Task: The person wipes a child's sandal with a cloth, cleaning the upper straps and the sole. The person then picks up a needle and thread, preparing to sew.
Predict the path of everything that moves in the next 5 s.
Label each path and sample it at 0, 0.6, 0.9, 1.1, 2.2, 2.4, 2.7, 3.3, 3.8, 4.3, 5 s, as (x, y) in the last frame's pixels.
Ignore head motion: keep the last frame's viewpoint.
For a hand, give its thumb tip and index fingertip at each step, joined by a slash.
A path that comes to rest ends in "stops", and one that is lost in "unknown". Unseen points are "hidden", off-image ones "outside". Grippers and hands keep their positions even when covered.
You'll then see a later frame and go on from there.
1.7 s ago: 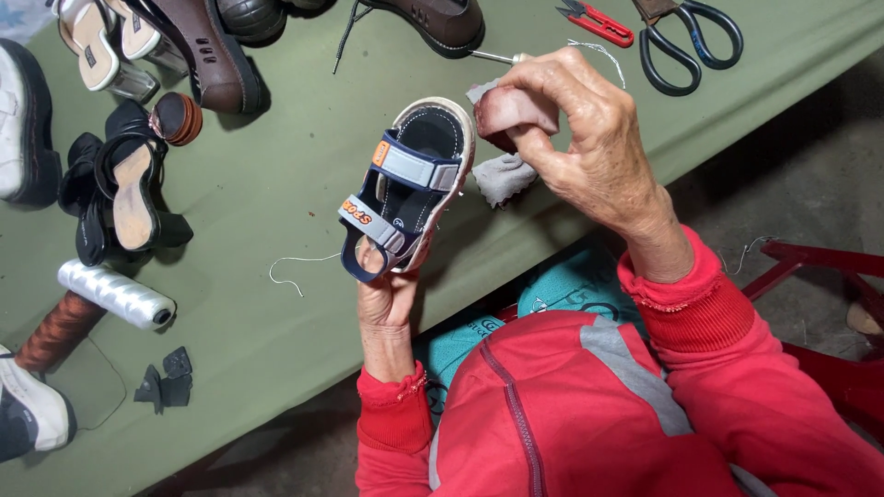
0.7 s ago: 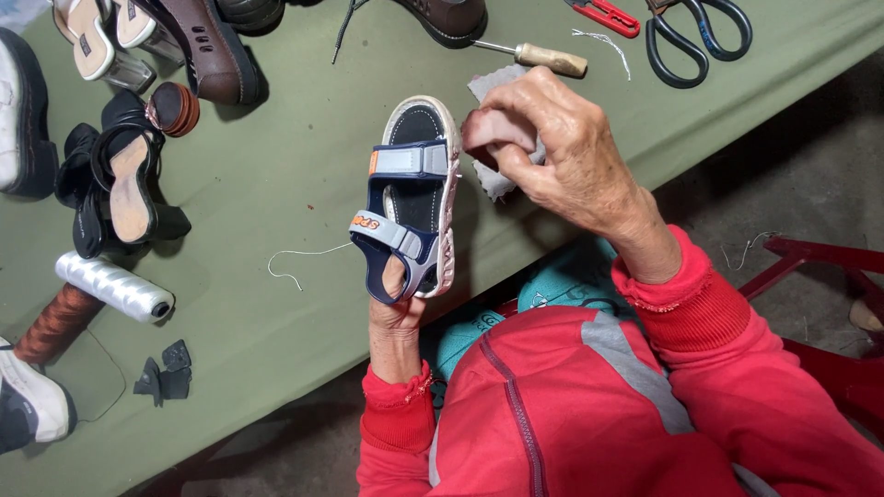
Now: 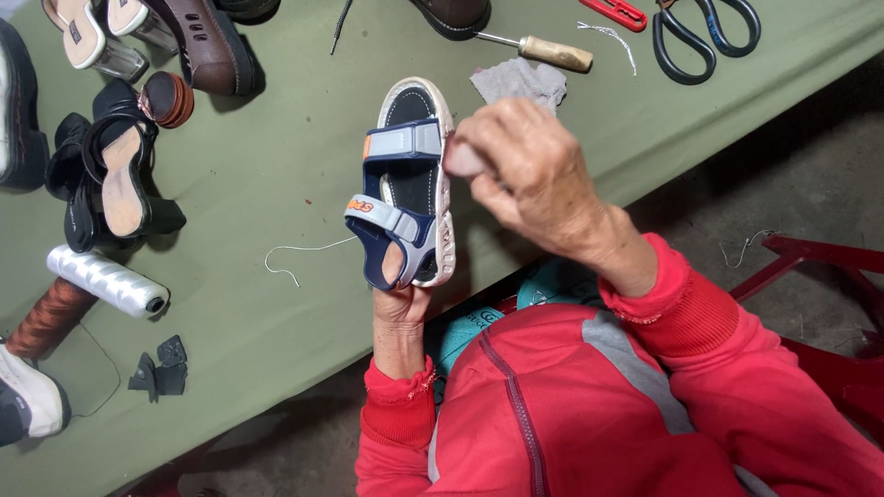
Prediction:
child's navy and orange sandal: (406, 185) (397, 179) (382, 170) (382, 167) (342, 164) (346, 161) (266, 179) (371, 151) (338, 183) (326, 188) (366, 176)
stained pale pink wiping pad: (466, 156) (468, 156) (461, 180) (462, 179) (455, 191) (426, 225) (442, 208) (453, 211) (473, 165) (455, 209) (420, 196)
left hand: (419, 229)/(393, 186) (404, 220)/(381, 184) (396, 215)/(373, 183) (392, 212)/(370, 182) (365, 197)/(350, 176) (372, 198)/(362, 184) (377, 215)/(330, 181) (408, 252)/(361, 185) (383, 236)/(355, 186) (383, 232)/(338, 183) (376, 217)/(365, 178)
right hand: (482, 162)/(466, 138) (494, 162)/(464, 137) (488, 178)/(451, 164) (490, 178)/(453, 162) (473, 190)/(452, 172) (429, 212)/(430, 205) (468, 211)/(430, 186) (455, 205)/(427, 195) (489, 170)/(459, 151) (475, 203)/(445, 186) (440, 193)/(412, 172)

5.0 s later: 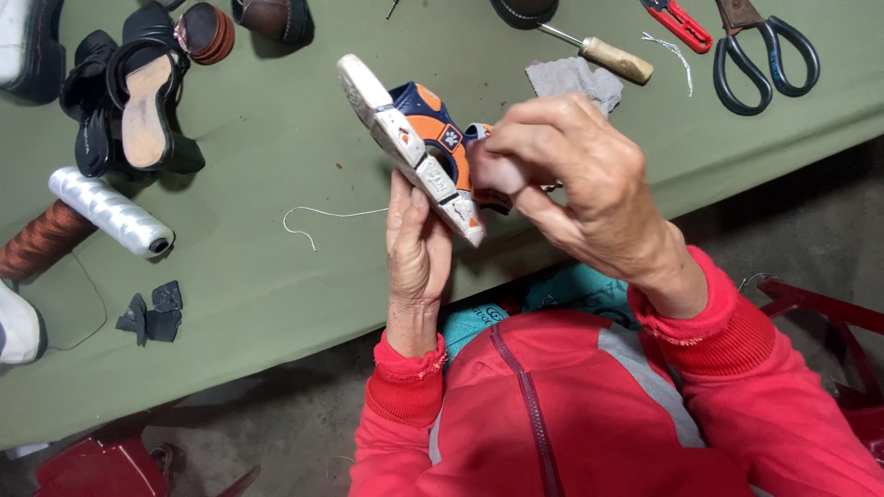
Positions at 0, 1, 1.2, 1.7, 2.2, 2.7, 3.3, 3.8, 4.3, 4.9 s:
child's navy and orange sandal: (418, 145) (422, 168) (431, 177) (447, 209) (454, 205) (442, 181) (417, 170) (404, 157) (381, 143) (362, 130)
stained pale pink wiping pad: (496, 170) (457, 163) (474, 135) (487, 141) (475, 136) (482, 112) (506, 76) (445, 117) (433, 169) (433, 224)
left hand: (423, 188)/(415, 147) (420, 204)/(410, 170) (421, 215)/(414, 178) (420, 242)/(422, 199) (417, 230)/(424, 198) (413, 215)/(420, 184) (392, 215)/(390, 169) (385, 192)/(385, 156) (373, 175)/(373, 148) (347, 159)/(362, 134)
right hand: (517, 170)/(493, 143) (450, 147)/(448, 142) (495, 137)/(467, 115) (504, 122)/(469, 124) (484, 127)/(467, 124) (491, 113)/(485, 107) (525, 86)/(485, 49) (462, 118)/(435, 93) (439, 168)/(428, 152) (430, 226)/(426, 209)

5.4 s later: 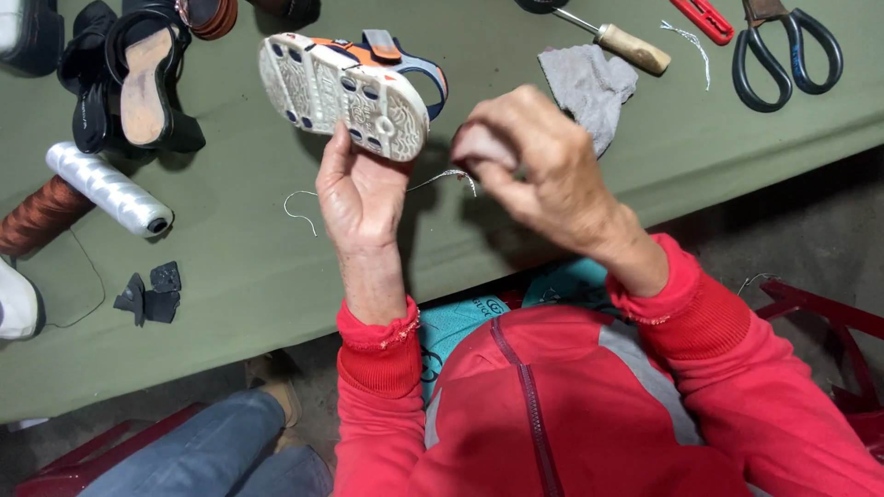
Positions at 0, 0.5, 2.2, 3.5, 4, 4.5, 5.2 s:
child's navy and orange sandal: (349, 94) (284, 151) (360, 230) (428, 96) (422, 98) (414, 101) (467, 76)
stained pale pink wiping pad: (481, 146) (461, 90) hidden outside stops
left hand: (344, 125)/(349, 93) (284, 198)/(285, 159) (318, 237)/(337, 204) (428, 130)/(421, 89) (461, 139)/(437, 105) (416, 141)/(419, 111) (462, 144)/(431, 89)
right hand: (483, 149)/(466, 137) (475, 83)/(466, 63) (155, 19)/outside (494, 126)/(481, 115) (475, 142)/(477, 107) (476, 158)/(473, 119) (499, 132)/(492, 139)

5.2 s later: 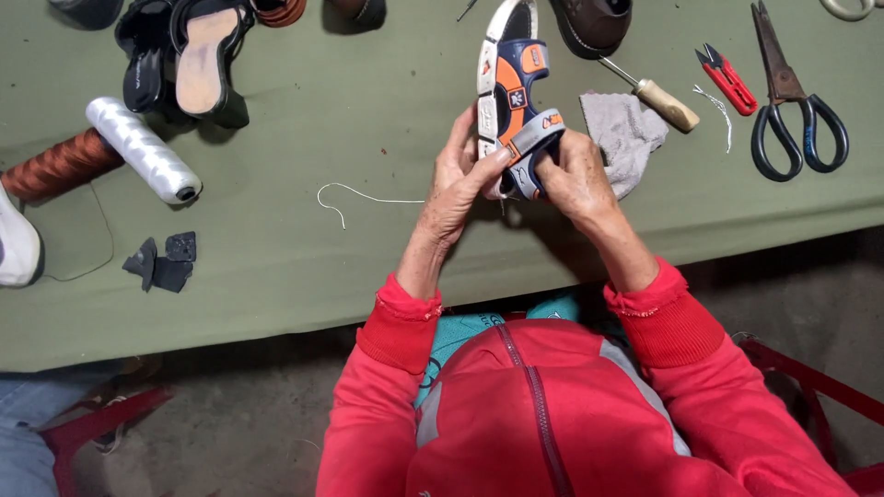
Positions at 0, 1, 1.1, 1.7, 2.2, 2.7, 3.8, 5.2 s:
child's navy and orange sandal: (514, 97) (453, 102) stops
long white thread: (389, 200) (389, 200) (374, 197) (420, 201) (532, 166) (551, 178) (579, 145) (596, 142)
left hand: (510, 156)/(485, 102) (432, 209)/(428, 208) (432, 208)/(432, 208) (461, 212)/(463, 214) (406, 206)/(409, 209) (444, 210)/(446, 217) (479, 220)/(484, 205) (440, 201)/(462, 228)
right hand: (538, 153)/(530, 158) (482, 109)/(495, 143) (499, 118)/(511, 100) (493, 207)/(482, 214) (581, 146)/(571, 159) (583, 147)/(588, 118) (520, 186)/(512, 202) (507, 201)/(496, 187)

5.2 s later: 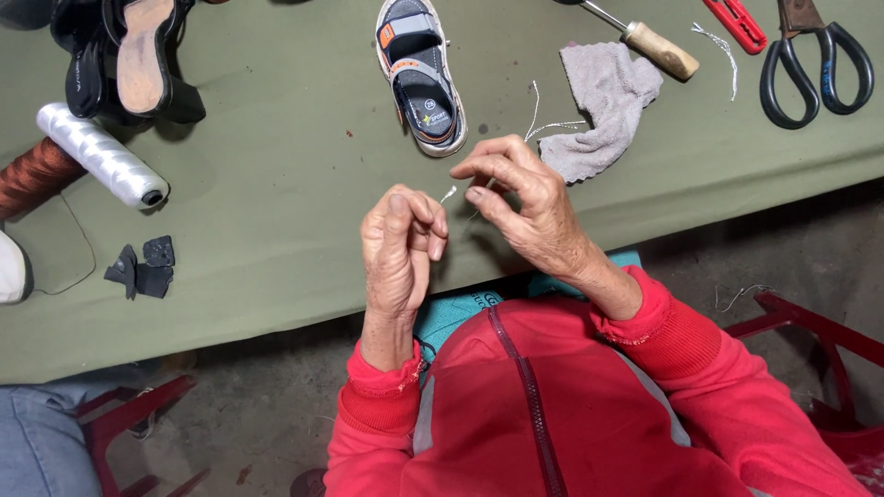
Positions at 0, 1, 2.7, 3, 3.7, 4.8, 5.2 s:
long white thread: (530, 131) (512, 148) (460, 161) (461, 189) (461, 247) (392, 222) (383, 200)
left hand: (396, 194)/(425, 220) (452, 215)/(451, 215) (337, 273)/(341, 286) (306, 282)/(315, 291) (429, 250)/(421, 218) (380, 233)/(389, 234) (348, 241)/(356, 236)
right hand: (469, 187)/(457, 172) (454, 197)/(476, 214) unknown

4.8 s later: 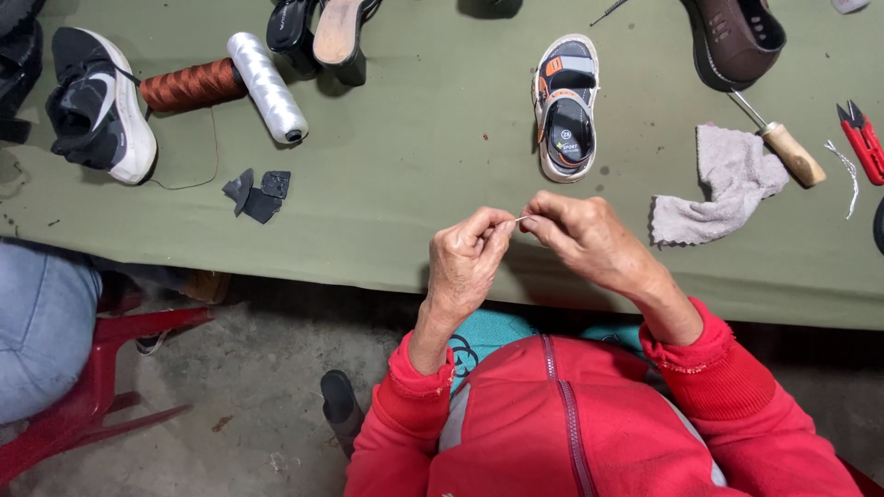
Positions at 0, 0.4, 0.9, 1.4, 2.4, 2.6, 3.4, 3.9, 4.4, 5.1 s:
long white thread: (519, 218) (519, 196) (532, 173) (554, 162) (542, 211) (542, 212) (562, 194) (597, 180) (607, 174) (503, 195)
left hand: (507, 223)/(514, 227) (469, 222)/(478, 220) (441, 220)/(449, 221) (421, 226)/(428, 232) (533, 220)/(537, 219) (527, 221)/(532, 225) (509, 225)/(512, 233) (479, 226)/(483, 233) (451, 221)/(456, 228) (405, 208)/(415, 214)
right hand: (531, 222)/(529, 230) (573, 176)/(561, 184) (623, 143)/(610, 152) (697, 108)/(683, 118) (555, 209)/(552, 218) (559, 208)/(556, 220) (630, 152)/(624, 161) (756, 106)/(750, 119) (816, 100)/(803, 113) (649, 144)/(652, 130)

